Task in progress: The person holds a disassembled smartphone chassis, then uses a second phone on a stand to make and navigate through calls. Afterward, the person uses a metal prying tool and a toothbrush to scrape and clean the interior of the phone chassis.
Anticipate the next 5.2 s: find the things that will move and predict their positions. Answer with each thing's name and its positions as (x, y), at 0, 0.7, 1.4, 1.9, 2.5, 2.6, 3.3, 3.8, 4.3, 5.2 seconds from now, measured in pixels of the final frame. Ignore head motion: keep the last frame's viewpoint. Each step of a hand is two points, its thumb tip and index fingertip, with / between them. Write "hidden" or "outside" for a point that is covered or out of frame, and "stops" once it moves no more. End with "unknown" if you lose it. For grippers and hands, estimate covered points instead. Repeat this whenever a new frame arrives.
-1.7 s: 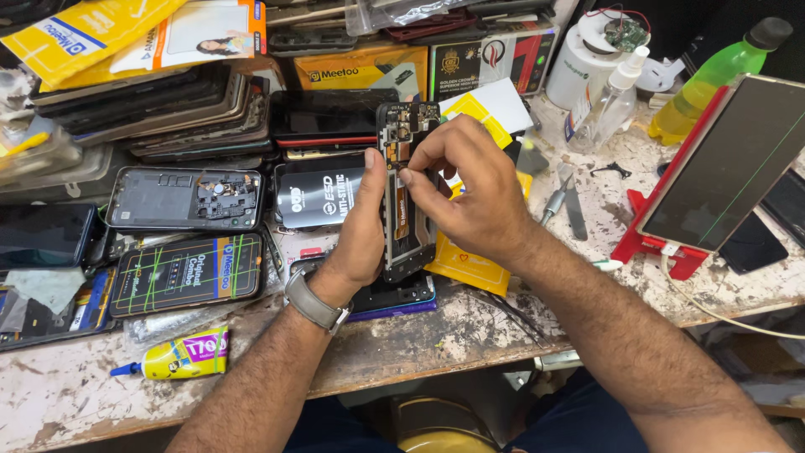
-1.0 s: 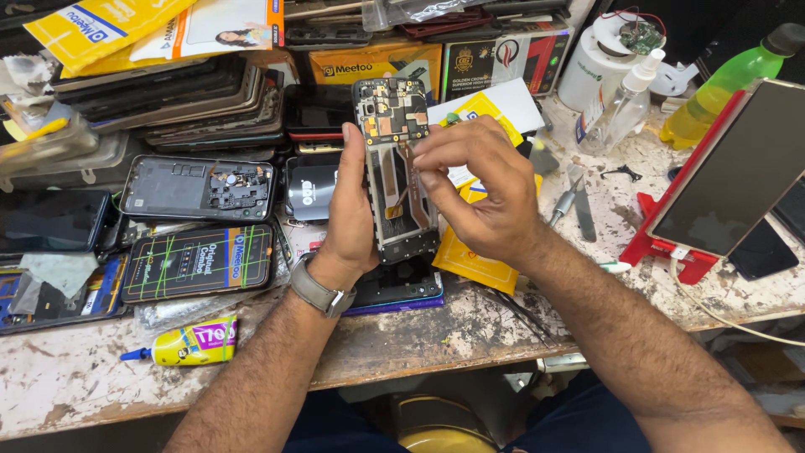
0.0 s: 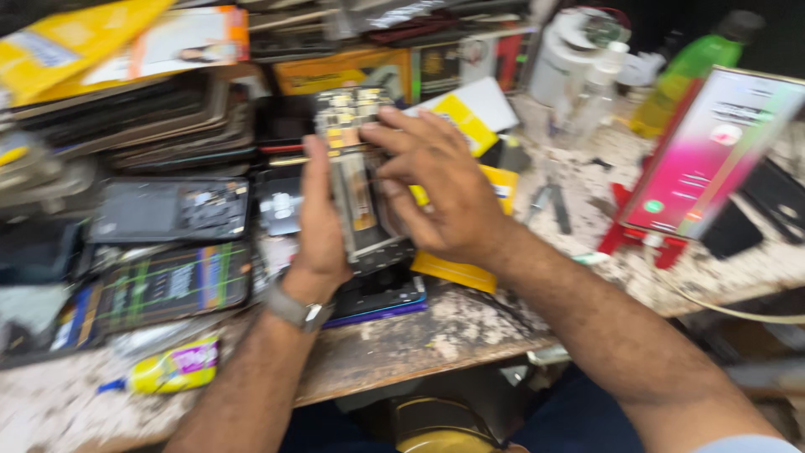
disassembled smartphone chassis: (361, 180) (360, 179) (363, 177) (356, 178) (356, 170) (347, 164) (351, 163) stops
left hand: (306, 142)/(373, 132) (305, 144)/(368, 124) (302, 141)/(377, 134) (291, 140)/(361, 127) (291, 137)/(379, 127) (282, 135)/(377, 128) (290, 135)/(386, 139) stops
right hand: (388, 180)/(391, 175) (389, 188)/(382, 155) (391, 176)/(385, 160) (384, 181)/(368, 155) (488, 182)/(517, 155) (595, 203)/(645, 177) (739, 178)/(756, 158) (695, 219)/(727, 181) (681, 214)/(725, 179) (704, 213)/(729, 180)

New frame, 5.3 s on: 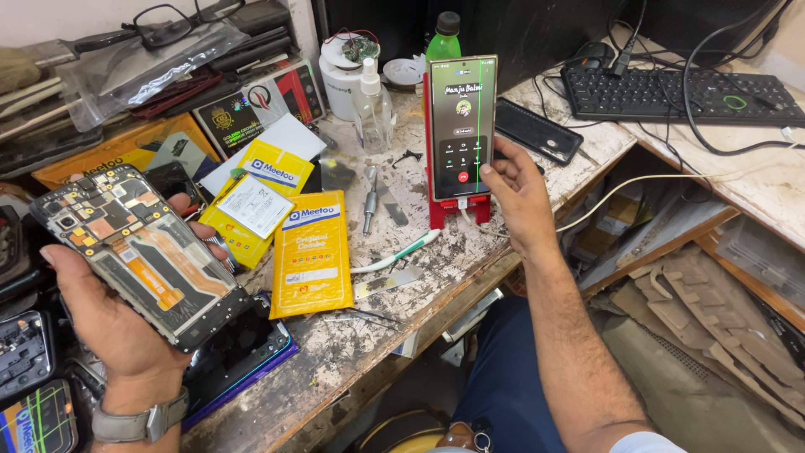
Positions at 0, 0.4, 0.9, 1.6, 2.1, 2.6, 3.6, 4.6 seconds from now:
disassembled smartphone chassis: (141, 255) (145, 255) (141, 257) (142, 257) (141, 257) (138, 257) (137, 257) (153, 267)
left hand: (38, 256)/(156, 209) (41, 258)/(160, 211) (36, 260)/(153, 210) (39, 260)/(153, 208) (37, 255)/(152, 205) (36, 258)/(151, 206) (33, 261)/(169, 218) (47, 257)/(176, 205)
right hand: (484, 170)/(491, 140) (487, 169)/(493, 141) (487, 173)/(490, 143) (490, 160)/(485, 137) (507, 142)/(480, 127) (501, 147)/(471, 137) (493, 151)/(463, 150) (327, 267)/(324, 252)

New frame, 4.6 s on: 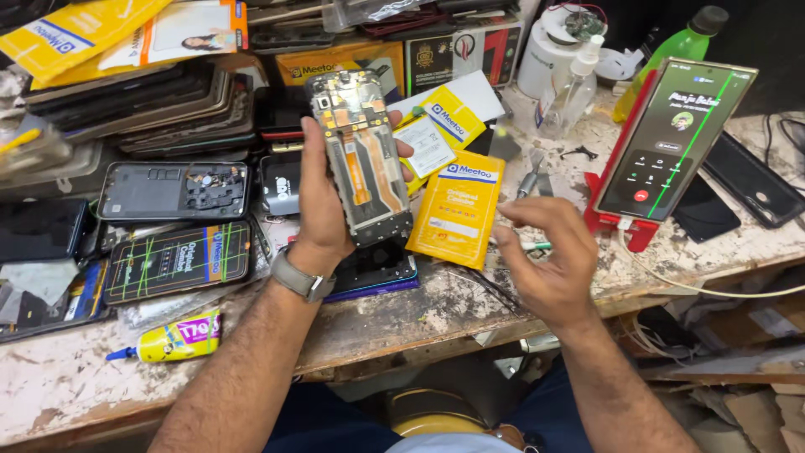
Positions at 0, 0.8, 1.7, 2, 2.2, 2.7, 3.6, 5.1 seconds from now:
disassembled smartphone chassis: (361, 160) (379, 160) (369, 156) (373, 159) (375, 157) (353, 152) (353, 145) (343, 141)
left hand: (302, 118)/(397, 114) (325, 116)/(411, 116) (322, 136)/(383, 109) (321, 126)/(391, 111) (319, 125)/(391, 117) (295, 128)/(373, 108) (296, 124)/(369, 114) (286, 125)/(352, 107)
right hand: (503, 225)/(510, 209) (422, 180)/(414, 156) (422, 188)/(433, 181) (426, 179)/(434, 183) (425, 184)/(432, 188) (577, 208)/(598, 192) (660, 203)/(702, 164) (737, 120)/(732, 102)

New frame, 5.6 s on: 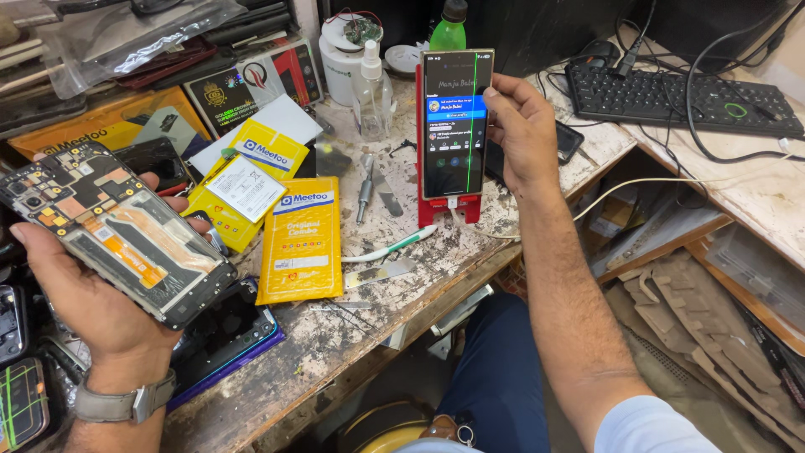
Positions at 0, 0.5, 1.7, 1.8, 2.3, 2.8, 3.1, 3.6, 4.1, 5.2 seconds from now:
right hand: (491, 91)/(485, 79) (486, 96)/(484, 81) (495, 100)/(483, 90) (495, 102)/(483, 93) (495, 107)/(481, 99) (495, 112)/(482, 103) (493, 115)/(481, 106) (491, 116)/(479, 107) (490, 120)/(479, 107) (487, 180)/(496, 149)

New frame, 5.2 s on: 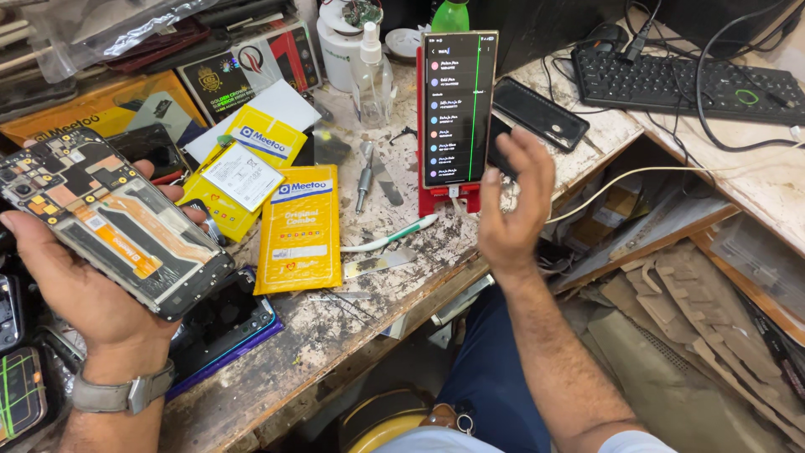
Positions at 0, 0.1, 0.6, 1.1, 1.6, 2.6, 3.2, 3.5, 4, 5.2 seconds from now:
left hand: (0, 232)/(121, 180) (3, 233)/(123, 182) (4, 230)/(116, 177) (19, 225)/(108, 180) (20, 226)/(108, 182) (20, 224)/(111, 182) (17, 225)/(110, 180) (12, 227)/(106, 181) (2, 231)/(111, 179) (35, 227)/(130, 184)
right hand: (492, 169)/(502, 137) (476, 182)/(484, 152) (469, 182)/(479, 153) (467, 178)/(473, 139) (472, 178)/(480, 144) (471, 180)/(470, 158) (466, 181)/(469, 146) (467, 181)/(477, 142) (478, 177)/(485, 146) (493, 195)/(476, 178)

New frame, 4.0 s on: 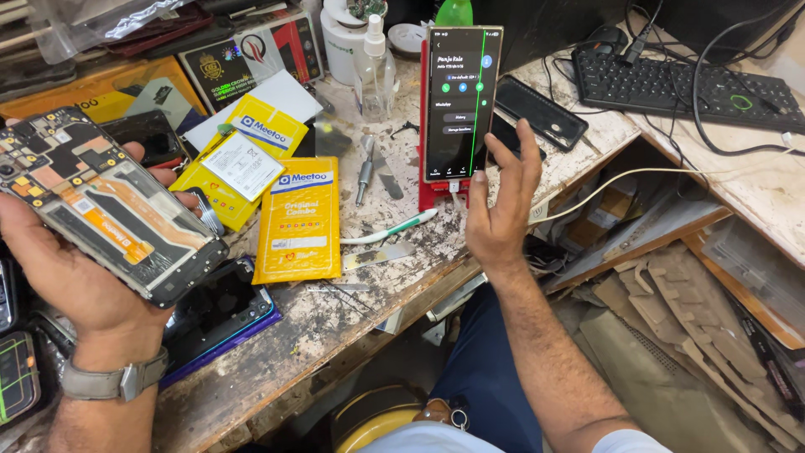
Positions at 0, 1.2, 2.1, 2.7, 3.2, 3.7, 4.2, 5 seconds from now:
left hand: outside/(108, 163) (28, 210)/(128, 169) (17, 209)/(105, 166) (12, 213)/(102, 167) (23, 211)/(111, 168) (20, 208)/(109, 168) (17, 213)/(110, 169) (11, 212)/(105, 167)
right hand: (481, 171)/(489, 140) (495, 189)/(479, 172) (480, 163)/(469, 135) (486, 156)/(474, 131) (490, 189)/(474, 173) (495, 168)/(500, 137) (481, 162)/(502, 123) (482, 144)/(481, 107)

